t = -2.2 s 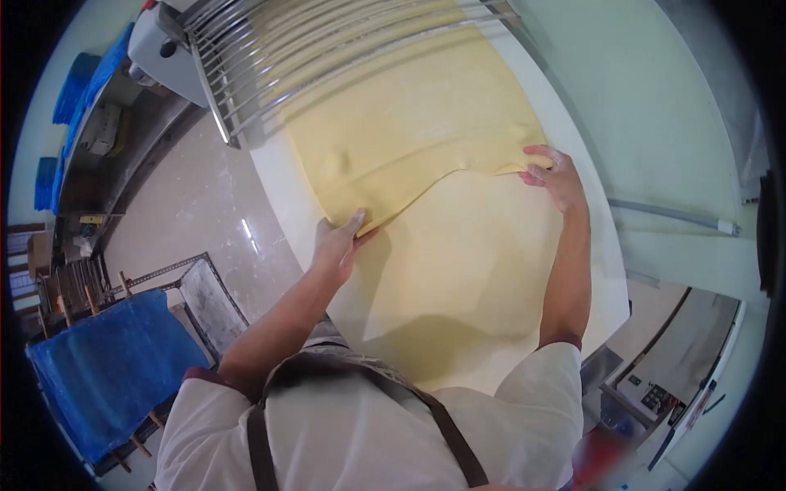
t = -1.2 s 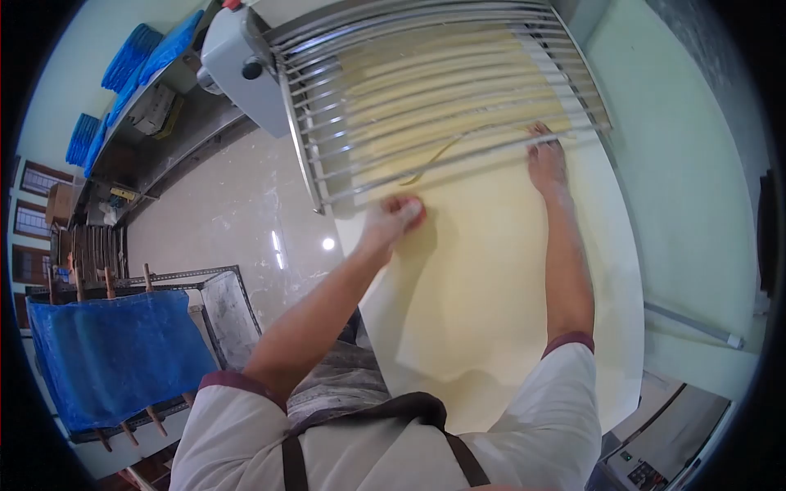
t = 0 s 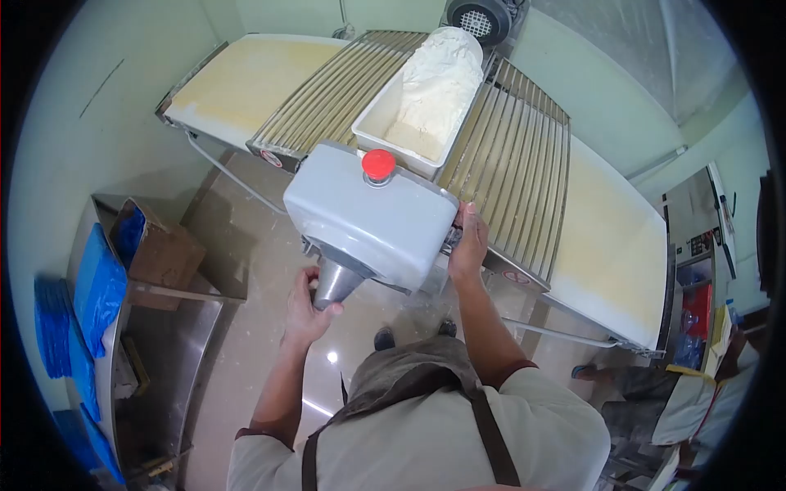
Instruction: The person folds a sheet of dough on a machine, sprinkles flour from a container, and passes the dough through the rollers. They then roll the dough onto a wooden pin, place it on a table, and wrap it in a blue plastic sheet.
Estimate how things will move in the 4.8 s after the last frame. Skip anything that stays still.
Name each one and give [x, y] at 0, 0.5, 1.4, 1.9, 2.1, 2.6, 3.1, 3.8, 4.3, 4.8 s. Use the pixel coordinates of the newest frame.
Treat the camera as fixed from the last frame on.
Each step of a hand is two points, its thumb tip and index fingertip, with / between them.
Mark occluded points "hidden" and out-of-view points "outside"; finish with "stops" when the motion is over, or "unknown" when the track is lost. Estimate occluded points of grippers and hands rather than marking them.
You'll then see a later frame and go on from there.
grey dough sheeter lever handle: [334, 282] [345, 287] [357, 316] stops
left hand: [345, 304]/[319, 274] [347, 307]/[359, 315] [286, 264]/[273, 250] [365, 152]/[349, 141] [373, 152]/[352, 144] [397, 163]/[378, 143] [418, 180]/[401, 146] unknown
right hand: [472, 207]/[449, 206] [480, 195]/[458, 183] [409, 65]/[408, 84] [715, 200]/[716, 199] [608, 163]/[610, 163] [593, 219]/[591, 217] [631, 303]/[628, 294] unknown

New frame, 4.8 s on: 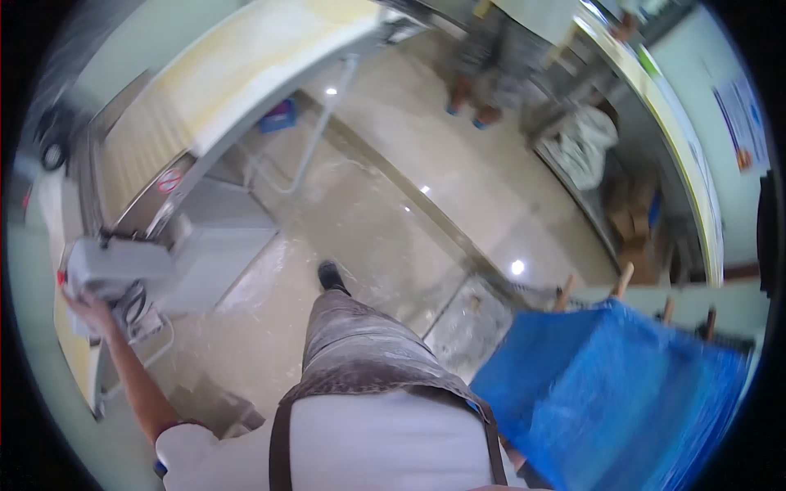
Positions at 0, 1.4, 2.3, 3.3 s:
long yellow dough sheet: [209, 86] [234, 38] [231, 59] [59, 319]
left hand: [79, 287]/[62, 288] outside [206, 24]/[200, 28] [123, 402]/[124, 399]
right hand: [561, 349]/[566, 346] [322, 13]/outside [286, 5]/outside [47, 220]/[48, 213]

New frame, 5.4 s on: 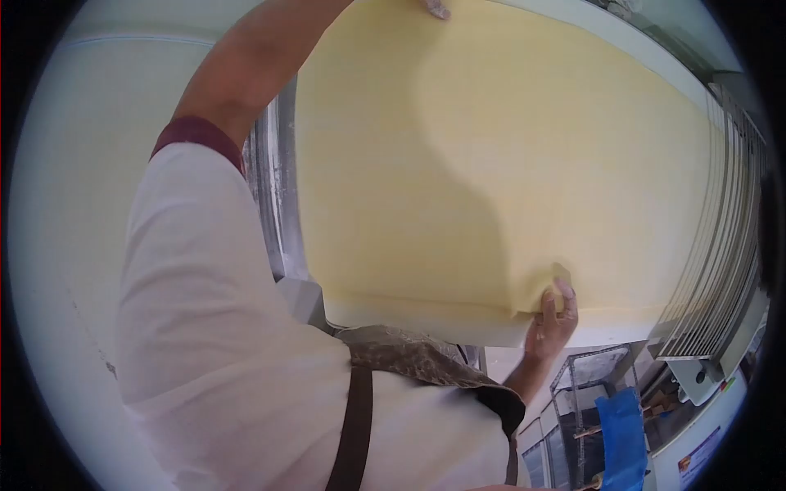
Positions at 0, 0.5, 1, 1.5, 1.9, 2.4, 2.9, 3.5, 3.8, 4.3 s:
long yellow dough sheet: [504, 166] [493, 165] [483, 165] [533, 179] [653, 212] [699, 253] [739, 213] stops

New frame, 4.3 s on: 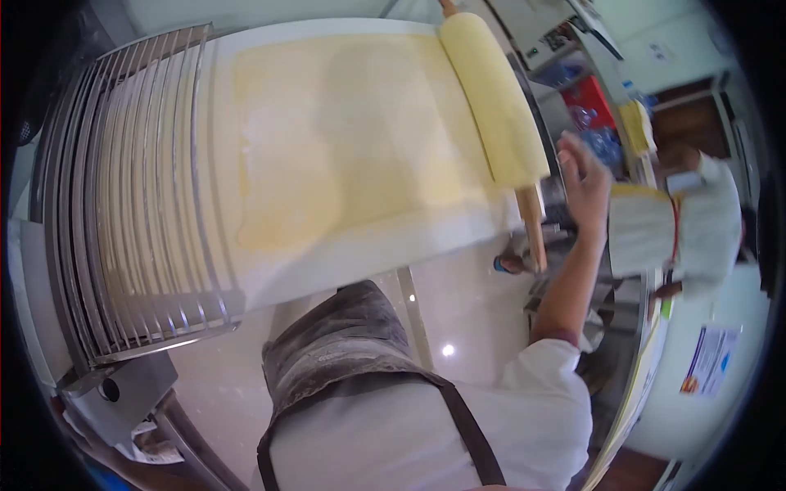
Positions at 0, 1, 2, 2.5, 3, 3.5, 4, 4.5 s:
long yellow dough sheet: [393, 129] [438, 128] [296, 126] [407, 401] outside outside stops
wooden rolling pin: [497, 110] [438, 149] [303, 166] [407, 426] outside outside stops
right hand: [567, 152]/[568, 139] [435, 61]/[445, 37] [268, 6]/[262, 15] [178, 80]/[175, 98] outside outside outside outside

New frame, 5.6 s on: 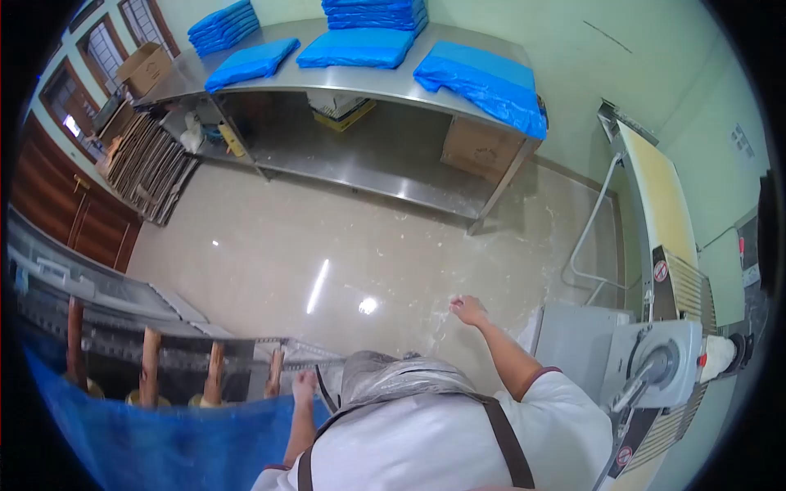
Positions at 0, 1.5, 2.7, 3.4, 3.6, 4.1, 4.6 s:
blue wrapped dough slab: [252, 64] [252, 64] [267, 60] [273, 56] stops
rectangular yellow dough block: [481, 76] [481, 76] [481, 76] [476, 83] [476, 86] [442, 145] [520, 169]
blue plastic wrapping sheet: [485, 86] [485, 86] [485, 86] [471, 88] [473, 88] [442, 135] [526, 164]
left hand: [311, 373]/[313, 372] [310, 45]/[307, 54] [233, 62]/[229, 64] [434, 50]/[427, 51] [435, 53]/[430, 64] [405, 84]/[418, 94] [505, 137]/[498, 143]
right hand: [450, 309]/[453, 304] [389, 47]/[394, 53] [281, 55]/[293, 53] [519, 80]/[531, 88] [515, 81]/[520, 93] [532, 135]/[520, 141] [608, 195]/[595, 196]

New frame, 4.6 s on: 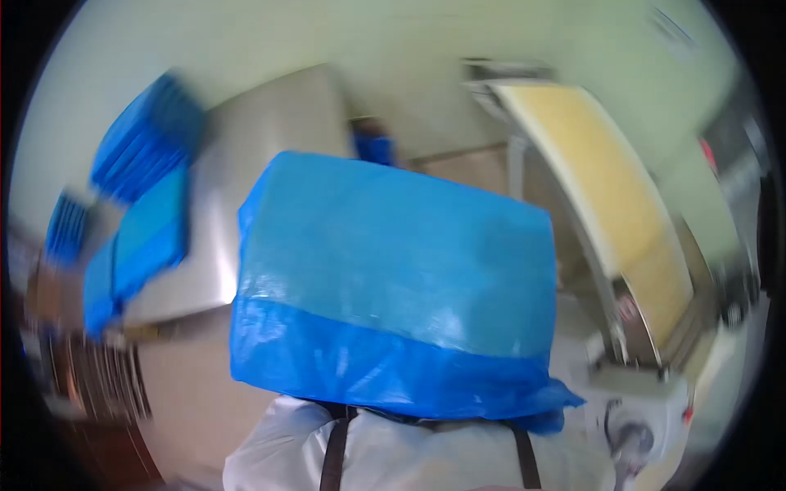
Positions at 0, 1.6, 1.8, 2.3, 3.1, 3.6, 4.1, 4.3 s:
rectangular yellow dough block: [393, 282] [600, 194] stops
blue plastic wrapping sheet: [393, 295] [650, 152] [648, 159] [632, 156] [566, 208] [560, 226] stops
left hand: [348, 275]/[347, 274] [660, 72]/[669, 82] [614, 111]/[614, 114] [567, 121]/[569, 119] [547, 118]/[544, 120] [598, 158]/[600, 143] [593, 145]/[594, 129] [578, 129]/[576, 116]
right hand: [529, 329]/[509, 320] [721, 163]/[717, 164] [667, 207]/[668, 214] [650, 241]/[645, 245] [643, 259]/[640, 258] [709, 362]/[704, 362] [728, 354]/[730, 361] [630, 250]/[633, 252]

